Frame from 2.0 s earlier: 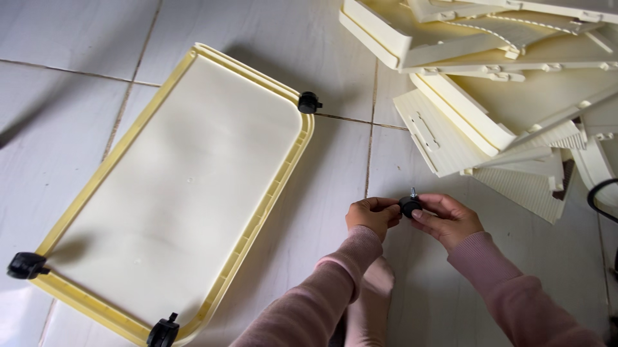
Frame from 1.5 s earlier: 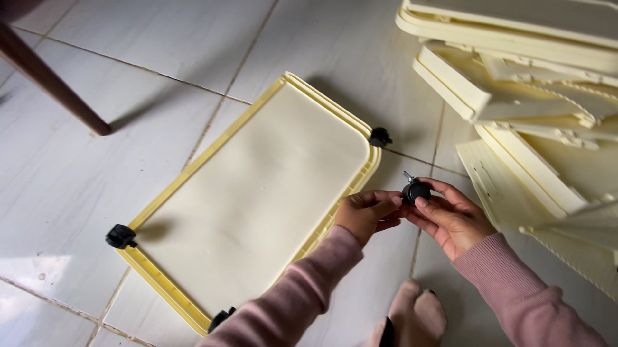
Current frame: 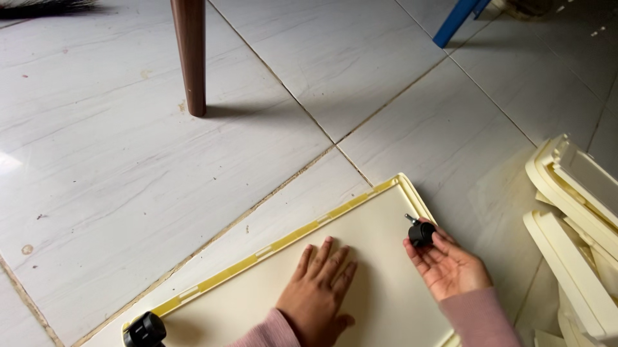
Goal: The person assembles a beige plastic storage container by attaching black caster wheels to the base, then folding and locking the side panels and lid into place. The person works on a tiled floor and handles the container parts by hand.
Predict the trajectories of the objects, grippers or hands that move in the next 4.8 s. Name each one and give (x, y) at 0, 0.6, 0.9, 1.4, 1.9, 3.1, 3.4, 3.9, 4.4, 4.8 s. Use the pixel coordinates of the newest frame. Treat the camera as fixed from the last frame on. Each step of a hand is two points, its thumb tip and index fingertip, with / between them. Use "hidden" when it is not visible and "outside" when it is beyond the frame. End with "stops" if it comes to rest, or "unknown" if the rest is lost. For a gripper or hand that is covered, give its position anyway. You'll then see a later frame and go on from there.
beige plastic base tray: (323, 304) (323, 287) (318, 284) (299, 298) (298, 298) (303, 289) stops
black caster wheel: (421, 233) (435, 192) (426, 201) (453, 247) (461, 213) (446, 209) (447, 209) (445, 208) (442, 205) (439, 203)
black caster wheel: (145, 331) (161, 306) (154, 300) (173, 234) (185, 225) (197, 221) stops
left hand: (355, 321)/(353, 255) (347, 303)/(354, 256) (344, 302)/(351, 254) (350, 302)/(337, 234) (358, 303)/(343, 234) (361, 300)/(346, 230) (361, 299)/(348, 230) (362, 295)/(348, 227) stops
right hand: (437, 233)/(423, 224) (427, 192)/(426, 185) (422, 204)/(422, 192) (447, 253)/(447, 245) (457, 222)/(456, 204) (444, 216)/(441, 197) (445, 219)/(443, 201) (448, 217)/(442, 197) (443, 213)/(439, 196) (432, 208)/(438, 203)

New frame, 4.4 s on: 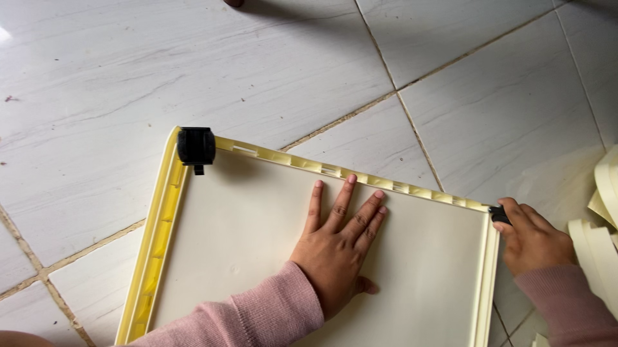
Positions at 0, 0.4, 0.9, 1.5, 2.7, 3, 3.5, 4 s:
black caster wheel: (500, 214) (497, 210) (501, 216) (503, 211) (509, 216) (514, 215) (515, 225) (504, 217)
right hand: (500, 225)/(504, 204) (487, 215)/(495, 211) (503, 221)/(506, 206) (477, 225)/(521, 204) (511, 261)/(518, 218) (486, 259)/(517, 217) (515, 263)/(531, 248) (475, 230)/(516, 217)

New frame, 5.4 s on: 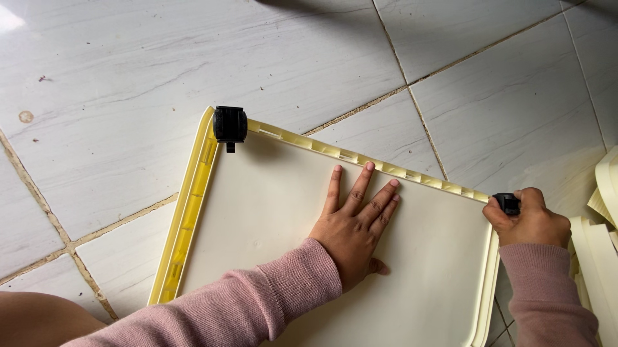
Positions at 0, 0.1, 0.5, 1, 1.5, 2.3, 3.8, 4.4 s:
black caster wheel: (506, 203) (507, 204) (505, 203) (504, 204) (505, 206) (516, 214) stops
right hand: (491, 206)/(519, 202) (489, 205)/(518, 196) (484, 208)/(529, 197) (463, 212)/(519, 200) (463, 233)/(519, 221) (505, 333)/(500, 319) outside (468, 338)/(480, 346)

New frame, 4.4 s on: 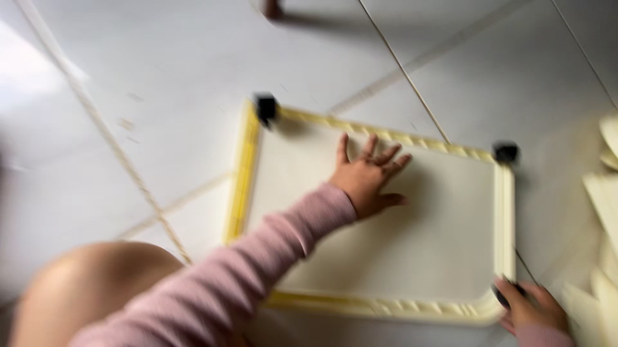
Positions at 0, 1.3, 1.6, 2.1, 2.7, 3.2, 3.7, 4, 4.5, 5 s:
beige plastic base tray: (372, 217) (344, 186) (340, 186) (338, 188) (365, 200) (368, 169) (361, 161) stops
black caster wheel: (266, 108) (275, 95) (277, 97) (275, 98) (322, 44) stops
black caster wheel: hidden (244, 259) (244, 259) (244, 259) (249, 255) (270, 174) (282, 169) (282, 163) (267, 165) (270, 169)
left hand: (403, 198)/(404, 146) (274, 110)/(290, 92) (273, 108)/(289, 91) (278, 108)/(289, 97) (281, 99)/(278, 74) (274, 156)/(278, 162) (281, 193)/(274, 163) (287, 174)/(284, 156) (262, 124)/(270, 135) (286, 153)/(287, 139)
right hand: (493, 276)/(507, 285) (285, 122)/(296, 88) (299, 93)/(299, 96) (288, 93)/(296, 99) (261, 262)/(270, 212) (278, 185)/(286, 157) (287, 190)/(289, 150) (291, 182)/(295, 157) (283, 159)/(285, 154) (280, 172)/(281, 160)

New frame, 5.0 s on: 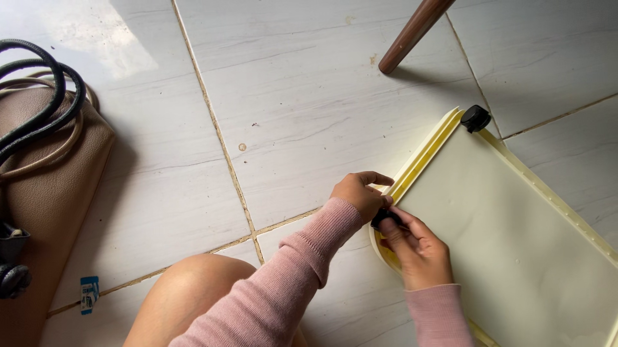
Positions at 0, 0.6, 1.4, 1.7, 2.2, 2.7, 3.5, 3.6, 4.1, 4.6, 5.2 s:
beige plastic base tray: (507, 251) (568, 335) outside hidden hidden hidden outside outside (568, 346) (534, 307) (532, 304)
black caster wheel: (475, 119) (513, 157) outside hidden hidden hidden hidden hidden hidden hidden hidden
black caster wheel: (384, 218) (389, 242) outside hidden hidden hidden hidden hidden hidden hidden hidden
left hand: (391, 200)/(389, 184) (406, 212)/(399, 202) outside/(475, 318) unknown
right hand: (391, 222)/(387, 207) outside/(473, 320) outside unknown

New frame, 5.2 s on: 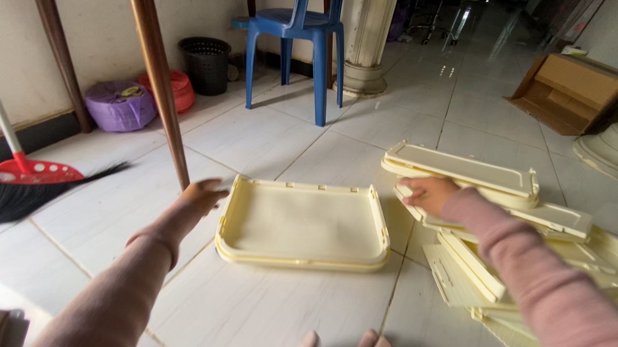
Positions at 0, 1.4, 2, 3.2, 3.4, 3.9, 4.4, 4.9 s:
beige plastic base tray: (302, 224) (302, 224) (302, 224) (305, 234) (304, 242) (279, 262) (283, 273) (271, 264)
long beige plastic panel: (462, 169) (462, 169) (462, 165) (426, 112) (385, 118) (294, 167) (286, 176) (287, 169)
left hand: (230, 192)/(222, 179) (444, 198)/(434, 185) (450, 199)/(438, 195) (358, 280)/(358, 268) (261, 221)/(252, 208) (28, 220)/(5, 227) (217, 271)/(214, 263) (205, 260)/(196, 243)
right hand: (407, 203)/(401, 184) (467, 202)/(464, 194) (463, 177)/(473, 168) (479, 133)/(490, 136) (437, 138)/(438, 141) (339, 189)/(346, 186) (334, 188)/(342, 185) (336, 185)/(344, 183)

